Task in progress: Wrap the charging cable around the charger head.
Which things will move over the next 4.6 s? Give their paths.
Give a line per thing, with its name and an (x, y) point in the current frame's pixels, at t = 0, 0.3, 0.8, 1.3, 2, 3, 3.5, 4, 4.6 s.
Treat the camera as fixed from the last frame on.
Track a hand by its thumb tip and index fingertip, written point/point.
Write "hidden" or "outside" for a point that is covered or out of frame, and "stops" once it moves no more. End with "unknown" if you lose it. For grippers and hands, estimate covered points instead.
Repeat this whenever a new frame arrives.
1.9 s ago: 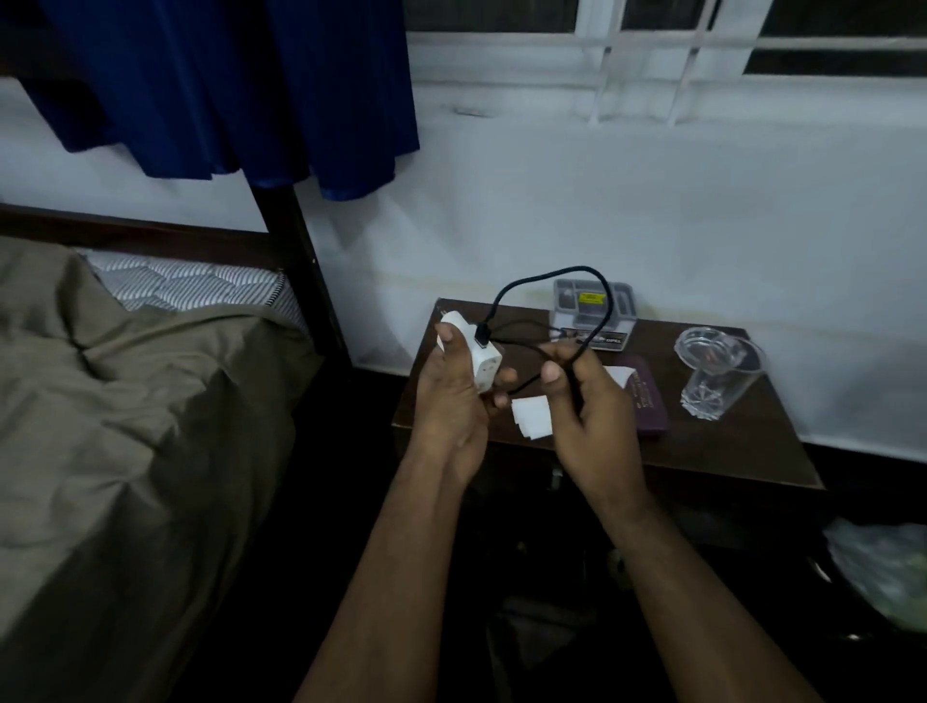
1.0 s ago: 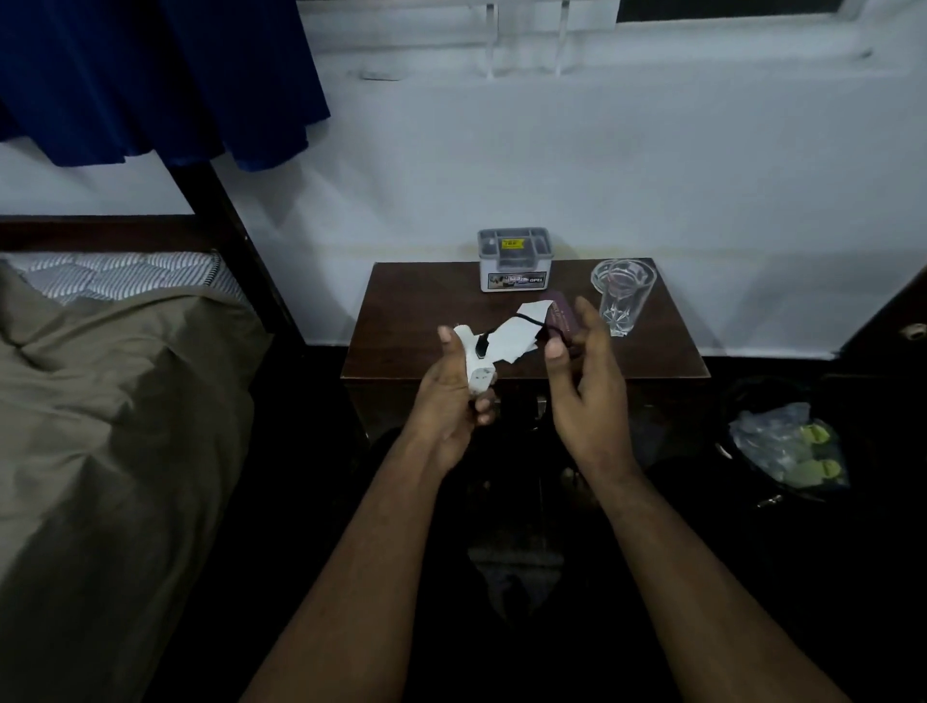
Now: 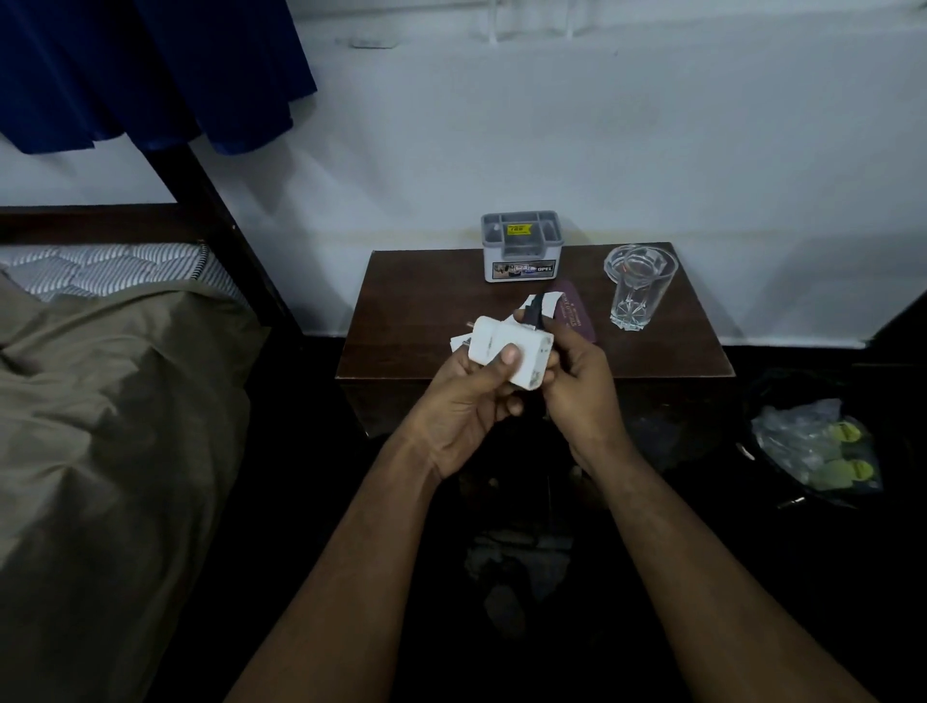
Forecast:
white charger with black cable: (511, 351) (484, 335) (481, 331) (482, 333) (519, 371) (502, 325) (483, 327) (509, 340) (522, 344)
left hand: (520, 346)/(538, 337) (497, 327)/(486, 312) (471, 315)/(475, 311) (491, 328)/(476, 327) (506, 325)/(531, 326) (479, 305)/(503, 310) (454, 304)/(476, 314) (508, 321)/(504, 325) (496, 307)/(528, 303)
right hand: (532, 353)/(514, 318) (532, 336)/(521, 315) (509, 363)/(493, 367) (485, 387)/(483, 395) (574, 310)/(570, 310) (507, 370)/(498, 386) (482, 392)/(487, 402) (532, 336)/(531, 337) (556, 322)/(543, 332)

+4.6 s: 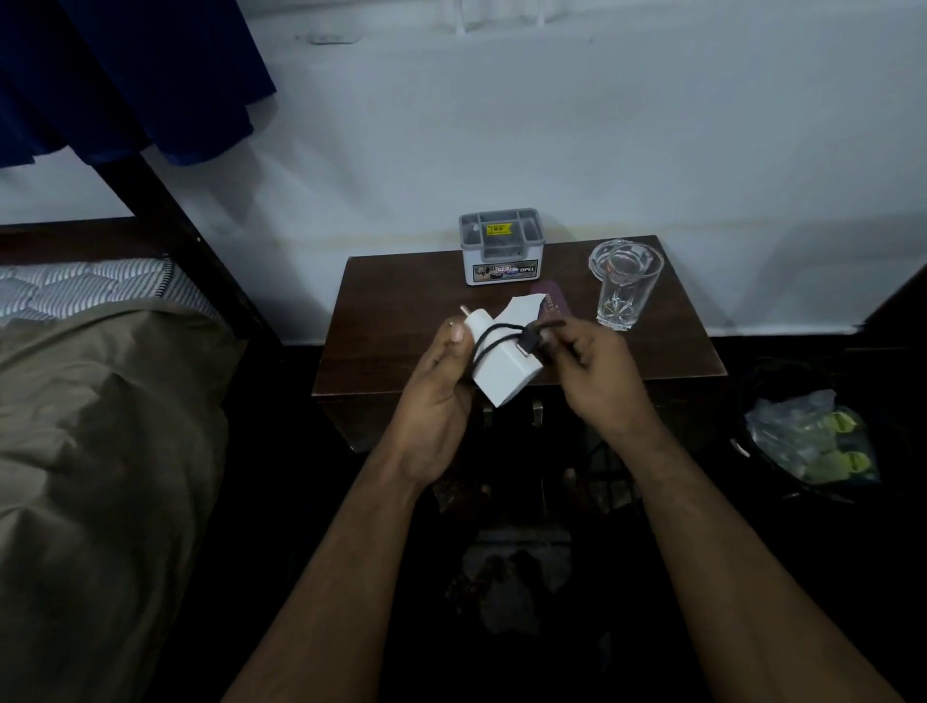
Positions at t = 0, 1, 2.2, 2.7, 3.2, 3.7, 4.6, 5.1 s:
white charger with black cable: (500, 359) (463, 333) (437, 320) (429, 319) (476, 370) (465, 382) (426, 333) (440, 325)
left hand: (469, 323)/(503, 316) (458, 323)/(457, 324) (404, 304)/(427, 310) (428, 315)/(418, 307) (462, 347)/(462, 358) (451, 348)/(455, 373) (388, 313)/(412, 314) (426, 308)/(431, 317)
right hand: (535, 333)/(523, 344) (491, 367)/(479, 369) (459, 415)/(468, 407) (487, 363)/(483, 368) (519, 337)/(516, 334) (512, 349)/(505, 357) (453, 409)/(469, 412) (461, 367)/(465, 364)

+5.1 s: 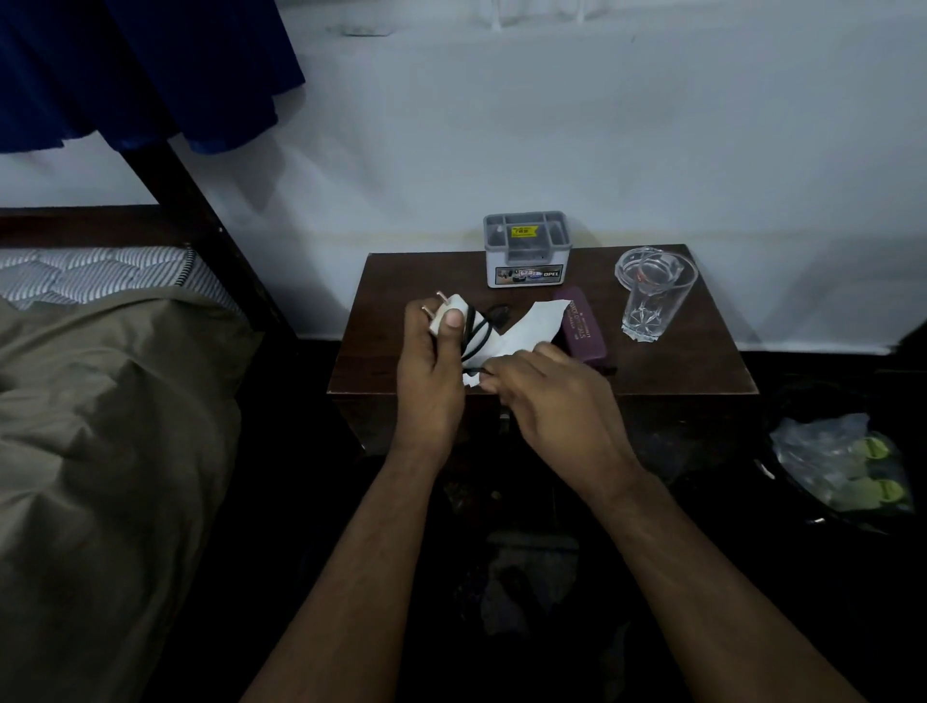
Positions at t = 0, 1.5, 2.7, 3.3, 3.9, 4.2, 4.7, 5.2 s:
white charger with black cable: (466, 330) (460, 326) (495, 370) (504, 374) (505, 391) (490, 385) (492, 391) (494, 394)
left hand: (452, 311)/(456, 321) (446, 306)/(447, 318) (484, 329)/(497, 343) (491, 339)/(510, 343) (497, 349)/(502, 368) (475, 343)/(490, 362) (484, 345)/(495, 361) (488, 346)/(496, 363)
right hand: (487, 375)/(490, 372) (559, 322)/(545, 325) (539, 344)/(541, 339) (560, 330)/(537, 323) (581, 324)/(574, 307) (561, 326)/(577, 267) (544, 353)/(543, 335) (543, 354)/(503, 323)

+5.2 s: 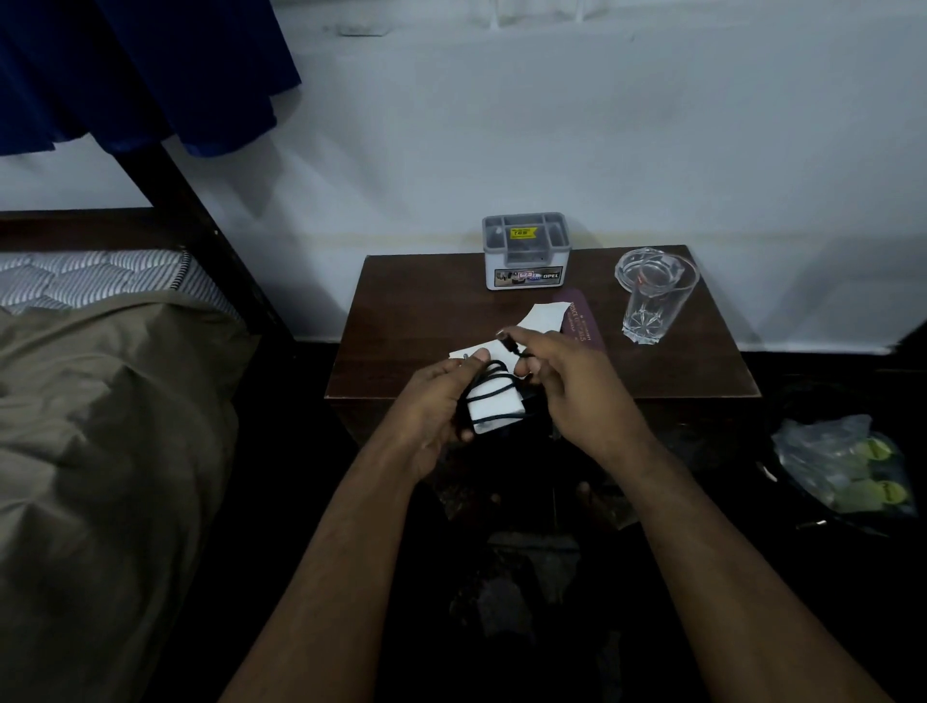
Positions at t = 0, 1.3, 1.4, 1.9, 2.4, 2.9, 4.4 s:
white charger with black cable: (494, 400) (491, 406) (492, 403) (487, 411) (482, 403) (479, 407) (474, 421)
left hand: (488, 350)/(496, 368) (493, 359)/(500, 375) (495, 359)/(502, 371) (493, 354)/(507, 378) (479, 349)/(489, 372) (480, 346)/(486, 379) (487, 375)/(499, 400)
right hand: (543, 359)/(503, 327) (510, 368)/(509, 382) (512, 374)/(501, 376) (507, 404)/(492, 380) (504, 375)/(495, 371) (499, 386)/(497, 389) (503, 383)/(486, 371)

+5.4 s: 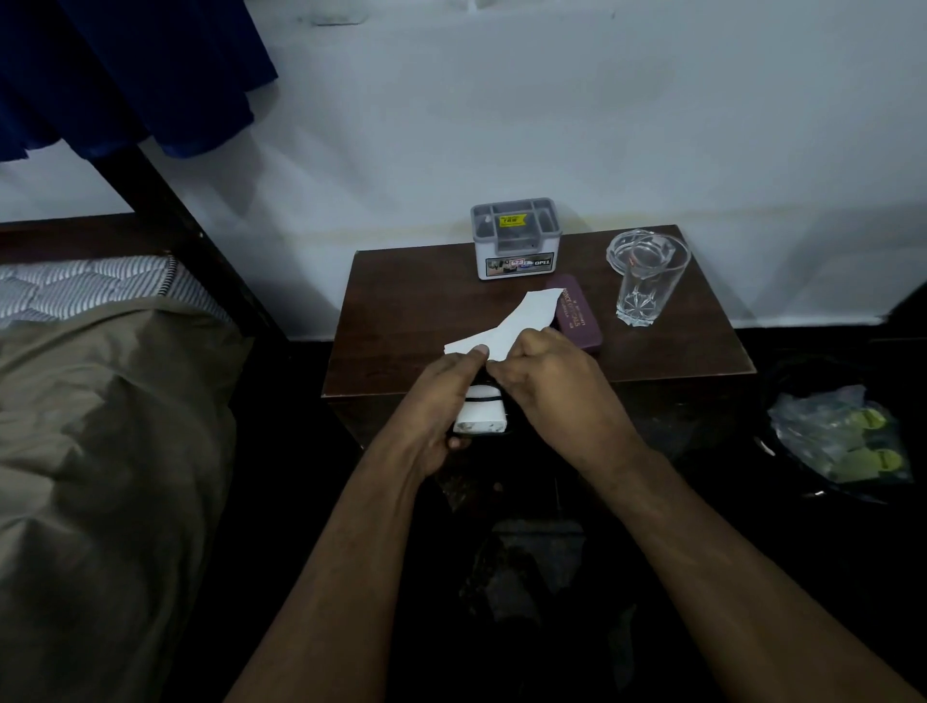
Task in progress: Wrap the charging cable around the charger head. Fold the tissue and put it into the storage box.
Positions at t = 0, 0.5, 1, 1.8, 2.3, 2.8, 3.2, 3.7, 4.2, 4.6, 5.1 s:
white charger with black cable: (481, 406) (484, 405) (465, 376) (464, 330) (439, 292) (428, 275) (426, 276) (415, 270) stops
left hand: (487, 343)/(494, 367) (494, 337)/(496, 366) (450, 318)/(460, 344) (432, 317)/(453, 316) (411, 292)/(417, 279) (415, 276)/(413, 267) (407, 274)/(381, 275) (431, 289)/(429, 278) (477, 318)/(473, 311) (474, 335)/(480, 324) (486, 348)/(487, 342)
right hand: (499, 378)/(483, 367) (491, 366)/(480, 334) (499, 340)/(493, 354) (458, 342)/(480, 316) (440, 301)/(459, 271) (431, 282)/(437, 256) (436, 279)/(443, 250) (475, 300)/(476, 281) (515, 316)/(512, 301) (494, 360)/(501, 341) (513, 346)/(513, 342)

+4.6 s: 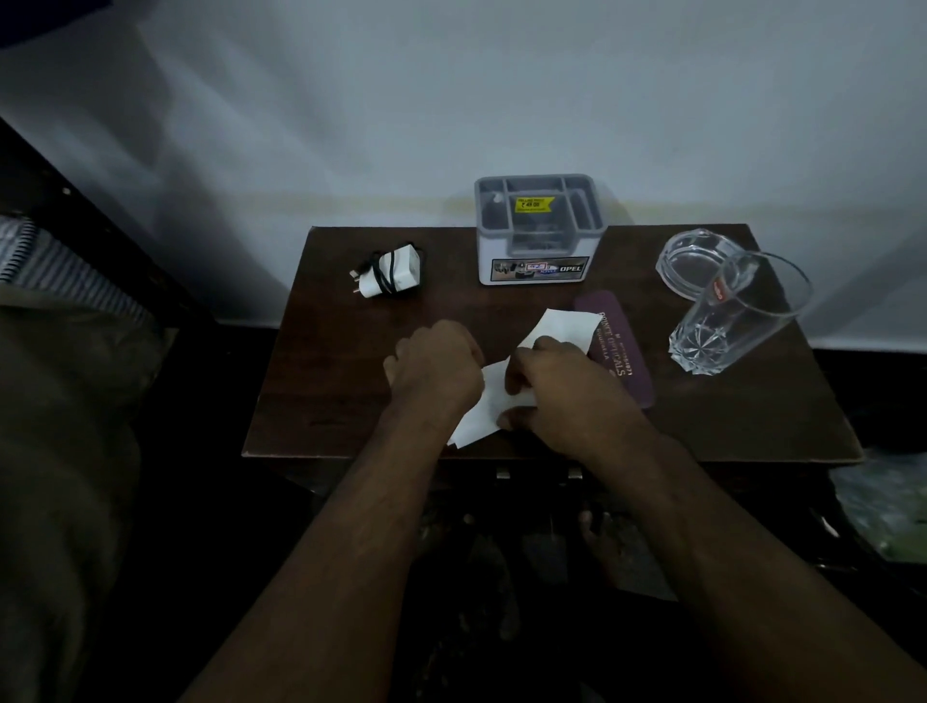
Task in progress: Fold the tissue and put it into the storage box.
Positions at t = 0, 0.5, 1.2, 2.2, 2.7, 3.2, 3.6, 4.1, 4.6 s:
white tissue: (553, 345) (547, 351) (486, 361) (467, 318) (448, 354) (426, 345) (408, 357) (411, 357) (419, 365)
folded white tissue: (485, 409) (485, 409) (485, 409) (485, 409) (484, 417) (483, 409) (467, 369) (492, 373) (496, 373)
left hand: (471, 374)/(480, 358) (487, 395)/(488, 385) (459, 268)/(518, 333) (456, 274)/(446, 311) (450, 312)/(440, 316) (408, 307)/(393, 293) (380, 323)/(371, 306) (388, 321)/(368, 302) (395, 332)/(386, 332)
right hand: (498, 418)/(509, 387) (527, 398)/(526, 388) (497, 368)/(484, 368) (565, 329)/(564, 317) (530, 385)/(508, 325) (491, 406)/(507, 349) (476, 366)/(471, 344) (482, 375)/(482, 365) (457, 380)/(473, 353)

